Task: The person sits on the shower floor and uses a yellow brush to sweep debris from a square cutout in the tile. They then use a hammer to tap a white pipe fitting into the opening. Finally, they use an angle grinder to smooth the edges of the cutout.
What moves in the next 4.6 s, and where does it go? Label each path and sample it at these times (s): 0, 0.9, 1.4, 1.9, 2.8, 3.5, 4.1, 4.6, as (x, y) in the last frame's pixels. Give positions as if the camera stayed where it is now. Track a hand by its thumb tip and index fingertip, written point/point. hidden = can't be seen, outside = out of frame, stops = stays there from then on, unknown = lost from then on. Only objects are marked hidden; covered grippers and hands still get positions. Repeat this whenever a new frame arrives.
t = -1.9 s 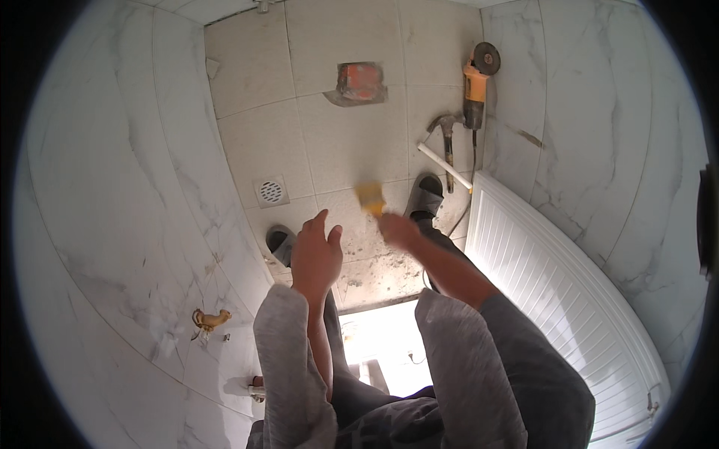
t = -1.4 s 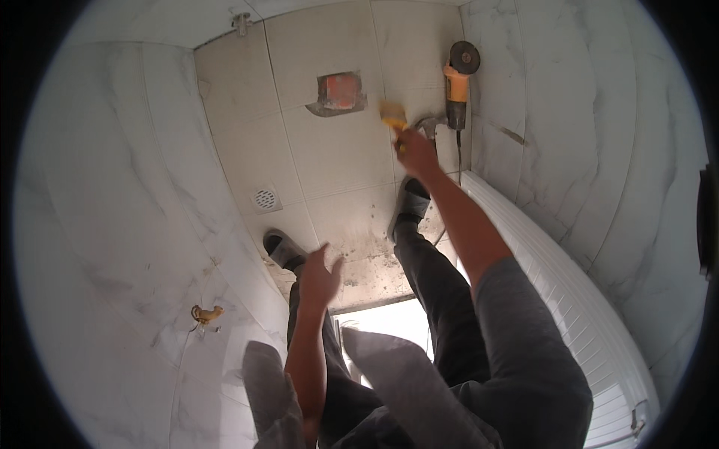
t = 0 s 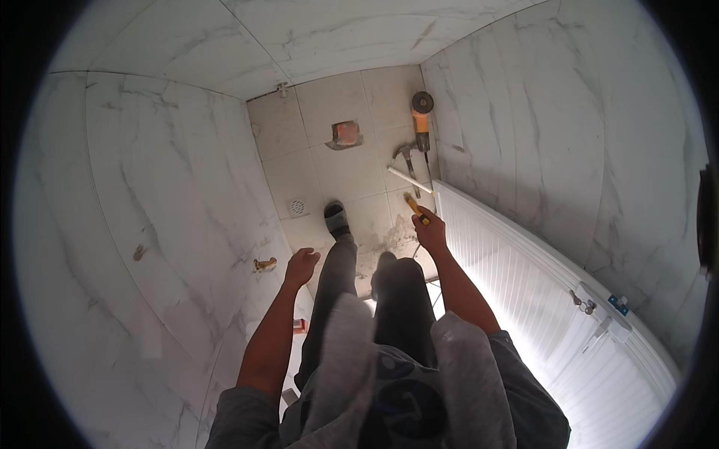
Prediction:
yellow paint brush: (415, 207) (423, 199) (411, 194) (321, 184) (295, 196) stops
claw hammer: (409, 165) (409, 165) (409, 165) (409, 165) (408, 161) (405, 156) (412, 193) (408, 179)
white plastic pipe: (410, 180) (410, 180) (410, 180) (410, 180) (404, 177) (408, 166) (421, 208) (410, 190)
left hand: (318, 254)/(311, 251) (362, 250)/(352, 238) (370, 243)/(360, 240) (311, 169)/(301, 168) (387, 177)/(379, 180) (381, 175)/(376, 181) (369, 165)/(363, 167) (378, 170)/(370, 170)
right hand: (412, 216)/(417, 207) (413, 195)/(413, 199) (410, 182)/(410, 191) (324, 174)/(322, 186) (410, 185)/(418, 180) (408, 177)/(411, 172) (415, 219)/(417, 215) (410, 202)/(415, 199)

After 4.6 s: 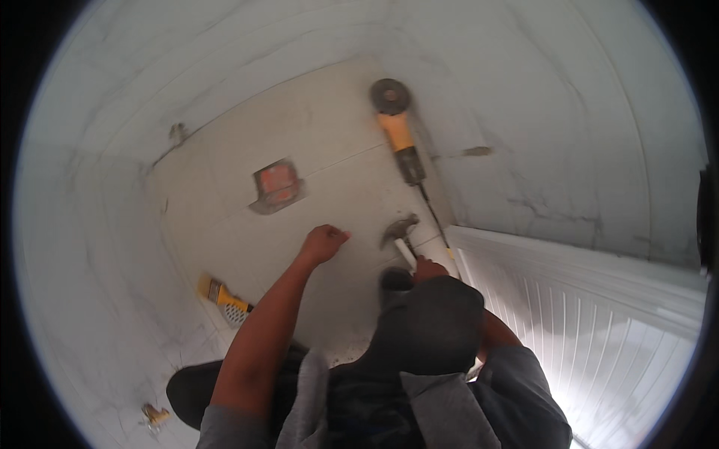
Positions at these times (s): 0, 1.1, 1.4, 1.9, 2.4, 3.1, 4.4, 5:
white plastic pipe: (408, 256) (411, 273) stops
orange angle grinder: (398, 132) (385, 136) (321, 157) (330, 135) (323, 143) (323, 148) stops
left hand: (348, 233)/(337, 237) (336, 195)/(335, 203) (325, 150)/(333, 149) (339, 126)/(335, 130) (338, 132)/(329, 143) (338, 137)/(338, 148) stops
right hand: (415, 273)/(422, 266) (387, 173)/(393, 177) (349, 196)/(355, 198) (370, 176)/(372, 162) (356, 164)/(353, 140) (358, 167)/(354, 144) stops

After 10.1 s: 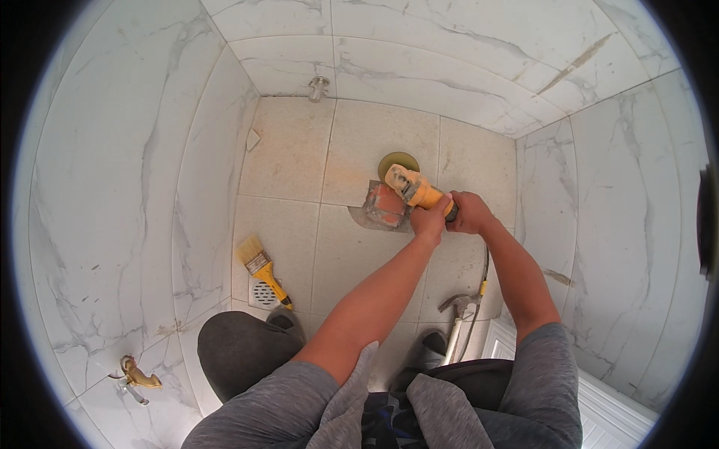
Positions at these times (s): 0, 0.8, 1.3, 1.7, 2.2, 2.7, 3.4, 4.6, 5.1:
orange angle grinder: (420, 191) (416, 190) (415, 190) (414, 189) (422, 190) (424, 192) (431, 195) (479, 195) (475, 195)
left hand: (448, 194)/(435, 197) (445, 192)/(431, 195) (444, 190)/(430, 194) (443, 190)/(427, 194) (451, 192)/(438, 196) (453, 194)/(439, 199) (461, 200)/(445, 204) (458, 253)/(461, 245) (454, 247)/(455, 249)

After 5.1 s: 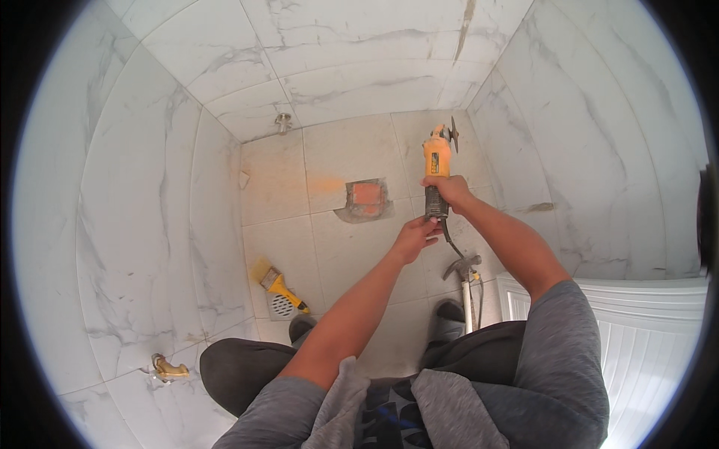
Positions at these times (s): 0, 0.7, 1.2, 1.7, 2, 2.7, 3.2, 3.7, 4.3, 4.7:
orange angle grinder: (437, 166) (439, 164) (435, 162) (425, 166) (413, 199) (402, 195) (408, 204) (391, 237) (382, 244) (382, 243)
orange brick fragment: (366, 192) (368, 195) (375, 394) hidden hidden hidden hidden hidden hidden hidden
left hand: (434, 217)/(439, 220) (373, 197)/(341, 196) (378, 378)/(370, 369) (380, 240)/(375, 240) (399, 222)/(400, 223) (417, 189)/(408, 188) (427, 209)/(408, 212) (411, 239)/(403, 246) (396, 247)/(395, 249) (395, 244)/(396, 248)
right hand: (424, 182)/(432, 187) (429, 184)/(444, 185) (425, 183)/(437, 187) (421, 191)/(429, 190) (421, 225)/(423, 218) (429, 241)/(435, 238) (426, 255)/(433, 229) (415, 277)/(421, 259) (400, 284)/(414, 270) (401, 281)/(412, 268)

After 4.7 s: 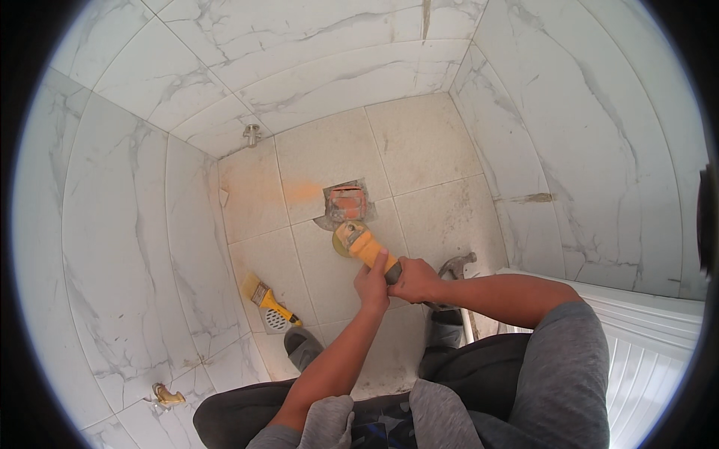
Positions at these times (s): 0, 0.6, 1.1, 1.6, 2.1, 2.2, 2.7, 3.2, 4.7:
left hand: (380, 250)/(383, 252) (382, 250)/(384, 252) (387, 248)/(390, 251) (397, 244)/(396, 248) stops

